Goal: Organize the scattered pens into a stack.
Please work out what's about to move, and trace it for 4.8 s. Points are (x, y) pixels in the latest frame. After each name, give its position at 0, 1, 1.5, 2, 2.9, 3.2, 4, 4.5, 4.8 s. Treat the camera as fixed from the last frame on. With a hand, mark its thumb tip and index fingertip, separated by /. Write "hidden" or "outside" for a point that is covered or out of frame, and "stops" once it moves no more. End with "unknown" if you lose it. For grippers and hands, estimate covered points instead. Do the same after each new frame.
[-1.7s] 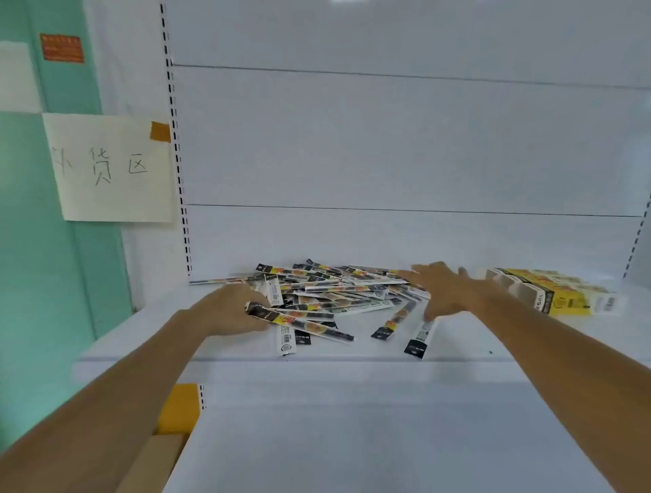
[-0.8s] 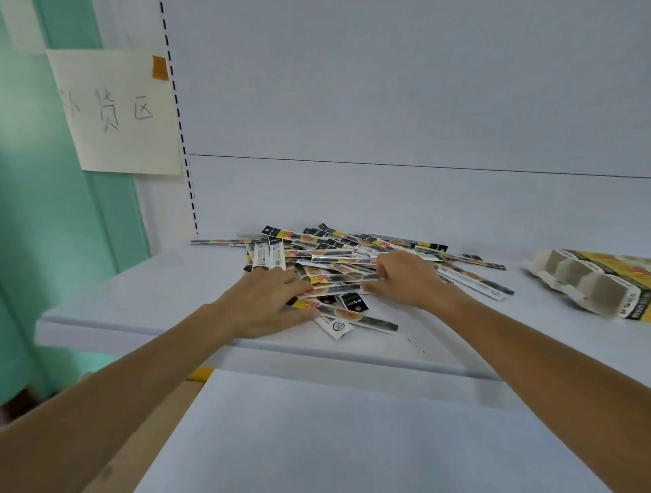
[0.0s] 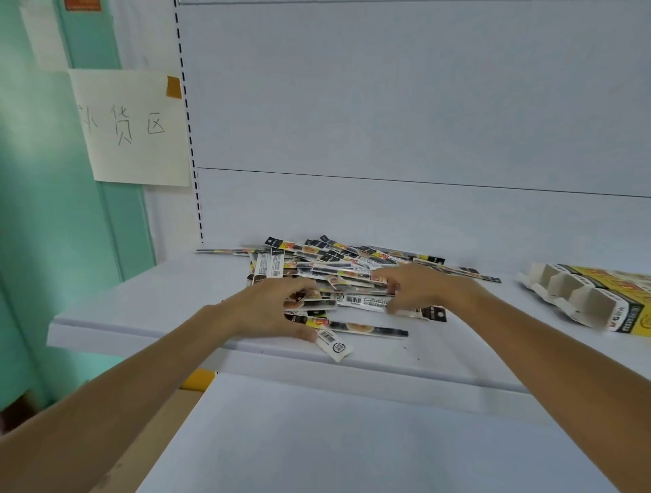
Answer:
pile of packaged pens: (341, 283) (324, 278) (328, 278) (329, 288) (334, 290) (331, 288) (336, 290) (339, 286) (340, 285)
left hand: (322, 334)/(326, 283) (275, 311)/(274, 284) (311, 307)/(304, 269) (315, 315)/(302, 292) (291, 289)/(301, 278) (288, 272)/(293, 269) (332, 313)/(325, 269) (342, 322)/(340, 288) (341, 315)/(319, 288)
right hand: (384, 309)/(368, 277) (364, 313)/(347, 288) (326, 320)/(332, 278) (342, 292)/(340, 295) (347, 287)/(352, 283) (366, 264)/(369, 270) (359, 271)/(370, 280) (351, 289)/(373, 289) (351, 289)/(365, 289)

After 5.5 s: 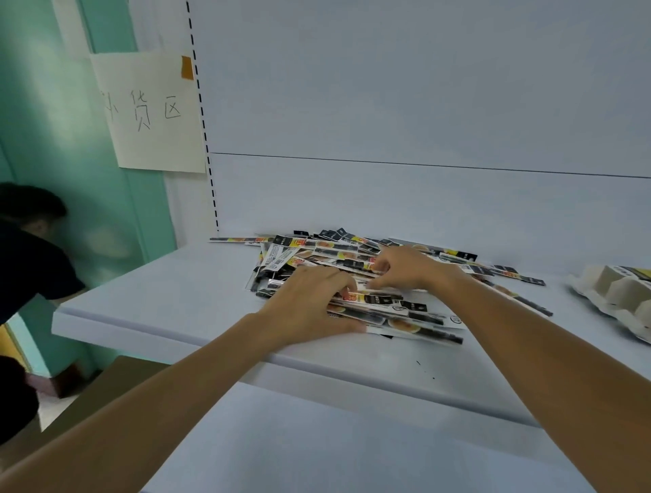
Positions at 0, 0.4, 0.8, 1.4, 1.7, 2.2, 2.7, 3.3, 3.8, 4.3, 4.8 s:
pile of packaged pens: (354, 282) (352, 282) (360, 289) (349, 280) (353, 282) (341, 284) (345, 281) (342, 279) (328, 281) (323, 279) (317, 274)
left hand: (366, 323)/(358, 293) (341, 331)/(342, 296) (392, 343)/(379, 261) (287, 269)/(284, 247) (327, 302)/(319, 275) (343, 309)/(327, 250) (327, 317)/(336, 271) (336, 320)/(336, 260) (266, 273)/(265, 282) (270, 271)/(279, 271) (289, 254)/(296, 251)
right hand: (365, 288)/(385, 280) (393, 272)/(398, 266) (365, 259)/(371, 256) (404, 246)/(407, 255) (387, 266)/(393, 269) (346, 284)/(367, 260) (352, 259)/(369, 274) (328, 312)/(336, 270) (327, 304)/(326, 266) (347, 310)/(331, 269) (320, 320)/(328, 265)

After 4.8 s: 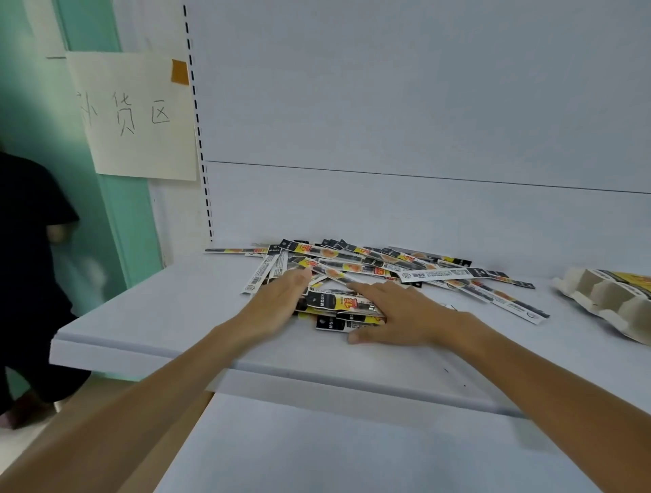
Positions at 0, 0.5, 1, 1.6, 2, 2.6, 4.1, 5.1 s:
pile of packaged pens: (336, 287) (341, 286) (372, 294) (369, 292) (351, 290) (346, 292) (374, 295) (359, 296)
left hand: (310, 268)/(311, 263) (332, 299)/(323, 284) (343, 288)/(337, 270) (377, 351)/(366, 290) (315, 273)/(305, 249) (290, 273)/(274, 270) (357, 292)/(361, 258) (275, 249)/(266, 253)
right hand: (345, 333)/(343, 277) (345, 320)/(353, 264) (418, 295)/(425, 286) (396, 276)/(399, 273) (384, 259)/(387, 250) (360, 268)/(369, 252) (382, 216)/(380, 211) (425, 269)/(420, 266)

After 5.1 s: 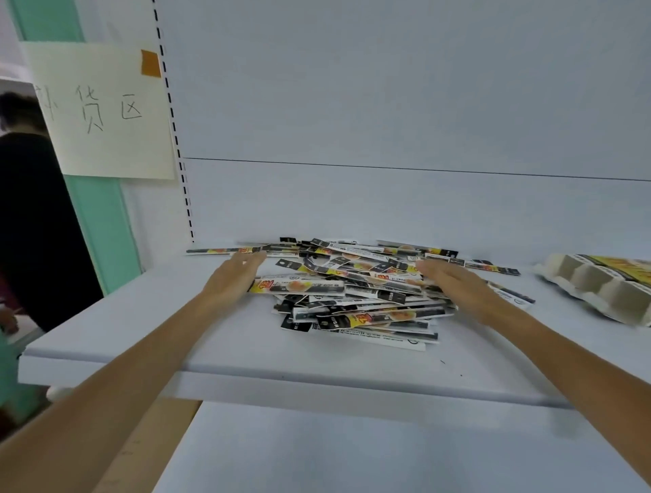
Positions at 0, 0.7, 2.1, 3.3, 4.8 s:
pile of packaged pens: (351, 292) (356, 292) (366, 293) (360, 295) (355, 294)
left hand: (262, 248)/(253, 252) (304, 247)/(313, 260) (355, 325)/(343, 266) (354, 276)/(343, 256) (313, 242)/(312, 273)
right hand: (417, 261)/(410, 259) (423, 276)/(425, 270) (351, 286)/(355, 270) (371, 262)/(373, 267) (378, 251)/(379, 258)

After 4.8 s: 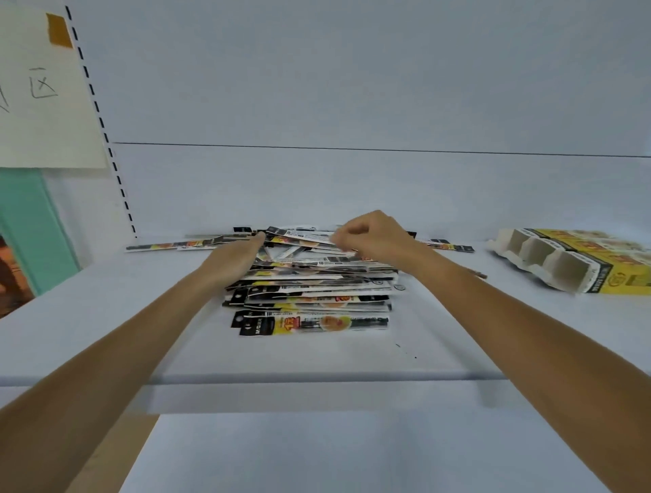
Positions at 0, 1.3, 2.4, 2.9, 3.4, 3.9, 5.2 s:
left hand: (264, 230)/(265, 263) (261, 236)/(251, 245) (304, 236)/(298, 219) (246, 199)/(253, 201) (196, 235)/(189, 235) (219, 212)/(220, 228) (257, 212)/(264, 229)
right hand: (332, 236)/(334, 244) (321, 253)/(324, 228) (347, 241)/(341, 233) (416, 217)/(416, 219) (363, 242)/(362, 246) (401, 225)/(405, 246) (348, 214)/(355, 237)

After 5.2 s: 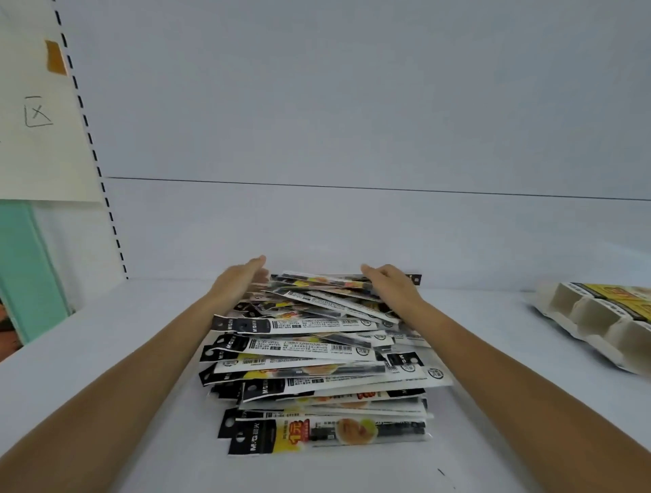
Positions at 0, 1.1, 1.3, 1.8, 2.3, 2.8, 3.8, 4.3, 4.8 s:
pile of packaged pens: (320, 351) (321, 354) (320, 353) (321, 351) (321, 351) (324, 348) (323, 382) (333, 402) (333, 403)
left hand: (262, 257)/(269, 274) (246, 252)/(250, 264) (251, 250)/(250, 262) (223, 259)/(230, 268) (256, 272)/(266, 277) (267, 270)/(272, 264) (243, 291)/(253, 294) (348, 430)/(346, 323) (353, 417)/(338, 310)
right hand: (367, 263)/(374, 289) (426, 275)/(431, 286) (401, 277)/(407, 291) (418, 282)/(423, 281) (416, 269)/(407, 268) (351, 266)/(348, 268) (345, 296)/(326, 298) (437, 350)/(427, 338) (446, 345)/(440, 311)

